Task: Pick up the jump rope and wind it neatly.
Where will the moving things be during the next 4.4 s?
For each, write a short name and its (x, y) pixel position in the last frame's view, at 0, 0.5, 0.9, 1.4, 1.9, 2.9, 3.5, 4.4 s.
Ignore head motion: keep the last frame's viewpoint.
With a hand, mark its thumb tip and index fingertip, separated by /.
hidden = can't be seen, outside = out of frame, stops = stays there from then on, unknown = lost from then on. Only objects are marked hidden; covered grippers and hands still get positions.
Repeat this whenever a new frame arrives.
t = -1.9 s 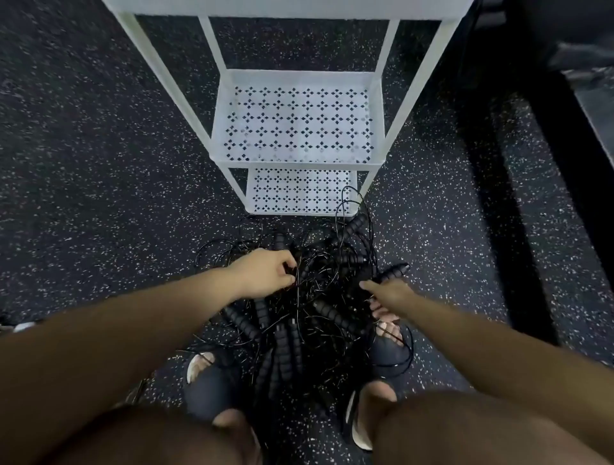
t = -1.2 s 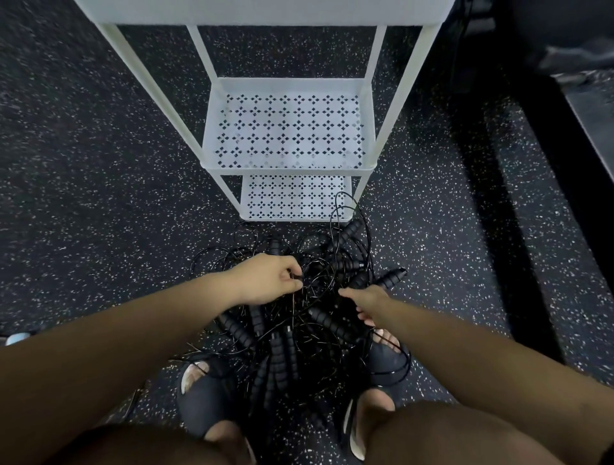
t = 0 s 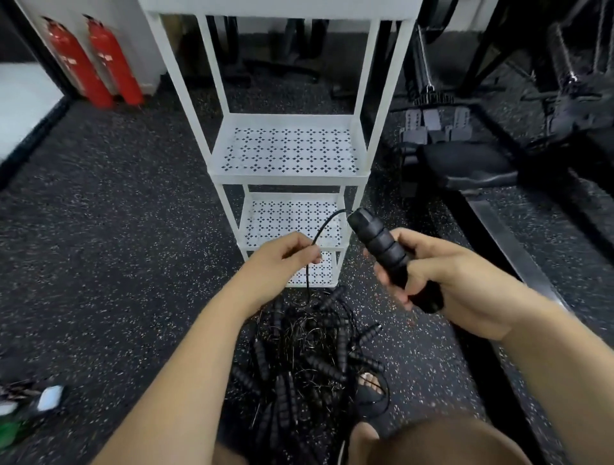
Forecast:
black jump rope with foam handles: (391, 257) (338, 224) (400, 253) (333, 243) (424, 208) (344, 241) (392, 222) (411, 207)
left hand: (316, 248)/(320, 257) (301, 229)/(311, 232) (344, 256)/(345, 268) (299, 255)/(292, 280) (300, 252)/(315, 252) (306, 238)/(318, 241) (296, 228)/(310, 230) (296, 228)/(312, 231)
right hand: (410, 296)/(379, 264) (301, 212)/(316, 226) (368, 232)/(376, 234) (298, 227)/(307, 241) (379, 184)/(384, 189) (308, 228)/(308, 222) (359, 200)/(357, 200) (379, 182)/(380, 183)

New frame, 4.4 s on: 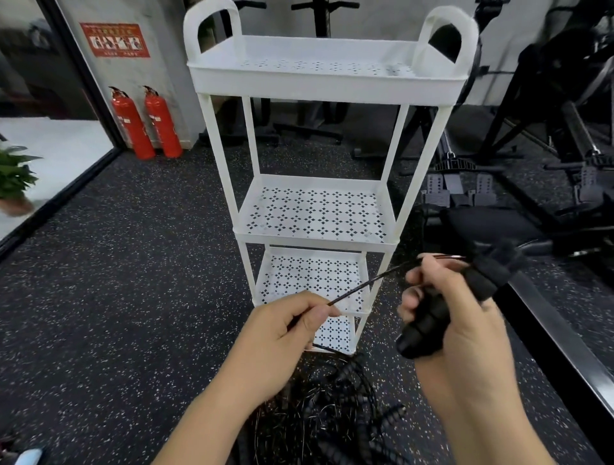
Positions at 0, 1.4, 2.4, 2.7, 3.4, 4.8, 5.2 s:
black jump rope with foam handles: (459, 297) (405, 310) (460, 313) (382, 322) (413, 311) (455, 299) (391, 319)
left hand: (325, 308)/(341, 310) (313, 305)/(325, 293) (312, 308)/(313, 309) (329, 308)/(341, 312) (313, 308)/(326, 286) (329, 328)/(327, 330) (339, 312)/(347, 312)
right hand: (421, 266)/(420, 266) (364, 287)/(363, 287) (425, 274)/(418, 272) (347, 295)/(347, 298) (377, 283)/(373, 291) (414, 271)/(413, 274) (352, 293)/(356, 295)

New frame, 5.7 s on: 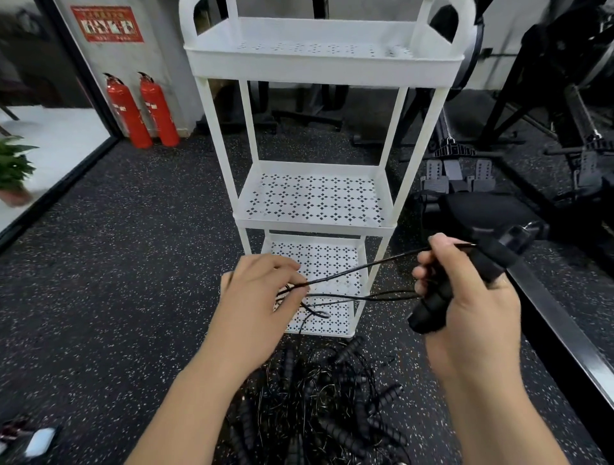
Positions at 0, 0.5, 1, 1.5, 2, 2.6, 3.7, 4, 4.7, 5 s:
black jump rope with foam handles: (465, 278) (379, 299) (460, 282) (412, 298) (365, 310) (473, 279) (437, 286) (387, 300) (417, 290) (387, 300)
left hand: (305, 288)/(308, 285) (325, 304)/(339, 298) (291, 289)/(304, 284) (283, 262)/(306, 260) (335, 293)/(330, 306) (338, 311)/(341, 325) (319, 285)/(335, 281) (348, 306)/(355, 324) (322, 287)/(341, 286) (349, 319)/(352, 330)
right hand: (435, 243)/(437, 245) (345, 278)/(347, 286) (434, 243)/(431, 243) (417, 247)/(383, 260) (333, 279)/(339, 295) (459, 236)/(448, 241) (412, 244)/(406, 242) (352, 276)/(360, 284) (387, 254)/(384, 257) (348, 279)/(357, 288)

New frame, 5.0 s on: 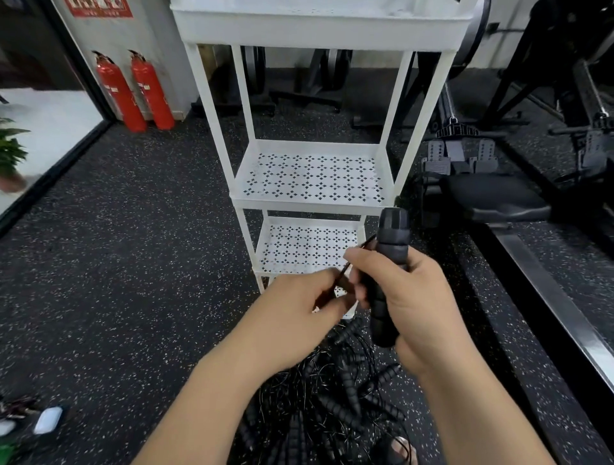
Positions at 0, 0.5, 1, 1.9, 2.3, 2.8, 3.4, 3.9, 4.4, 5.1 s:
black jump rope with foam handles: (388, 275) (450, 256) (379, 276) (391, 275) (427, 256) (372, 263) (369, 257) (358, 267) (338, 271) (330, 270)
left hand: (348, 295)/(351, 306) (329, 304)/(336, 317) (343, 304)/(357, 319) (347, 276)/(345, 307) (328, 317)/(337, 322) (326, 286)/(332, 301) (318, 285)/(334, 285) (330, 325)/(341, 293) (345, 280)/(330, 262) (341, 269)/(330, 247)
right hand: (348, 254)/(357, 263) (429, 210)/(422, 213) (339, 255)/(345, 263) (353, 253)/(357, 258) (393, 226)/(400, 233) (341, 263)/(352, 275) (336, 253)/(350, 265) (334, 258)/(348, 269) (342, 247)/(339, 271) (336, 250)/(329, 213)

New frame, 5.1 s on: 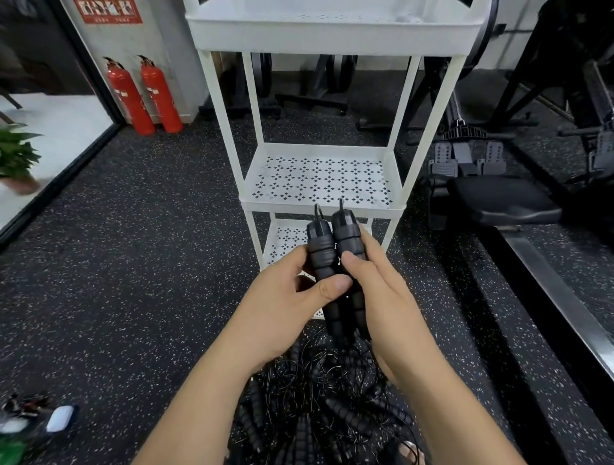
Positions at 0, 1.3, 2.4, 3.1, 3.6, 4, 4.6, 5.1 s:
black jump rope with foam handles: (341, 273) (322, 244) (376, 246) (329, 317) (339, 272) (381, 248) (322, 341) (349, 251)
left hand: (352, 272)/(340, 250) (266, 225)/(305, 243) (340, 298)/(338, 325) (328, 290)/(314, 298) (321, 274)/(316, 305) (357, 297)/(349, 326) (328, 289)/(304, 292) (319, 257)/(331, 286)
right hand: (347, 253)/(340, 217) (312, 317)/(298, 249) (357, 285)/(342, 250) (361, 357)/(333, 331) (342, 343)/(329, 291) (374, 281)/(395, 250) (351, 386)/(331, 338) (342, 308)/(333, 258)

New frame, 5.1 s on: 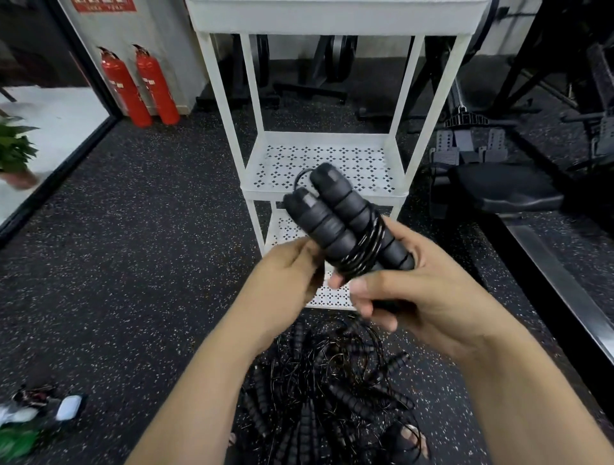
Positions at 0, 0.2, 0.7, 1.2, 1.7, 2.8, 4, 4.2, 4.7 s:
black jump rope with foam handles: (353, 235) (368, 230) (353, 278) (334, 323) (376, 230) (329, 314) (317, 313) (306, 344) (333, 263)
left hand: (323, 243)/(335, 271) (342, 256)/(350, 293) (333, 275)/(320, 286) (318, 266)/(313, 265) (351, 279)/(346, 304) (305, 260)/(297, 274) (318, 274)/(314, 280) (317, 280)/(317, 280) (317, 298)/(327, 306)
right hand: (348, 291)/(337, 243) (356, 274)/(367, 246) (368, 319)/(363, 289) (370, 377)/(343, 333) (366, 273)/(375, 248) (370, 369)/(337, 335) (352, 351)/(338, 312) (344, 382)/(321, 335) (358, 325)/(346, 280)

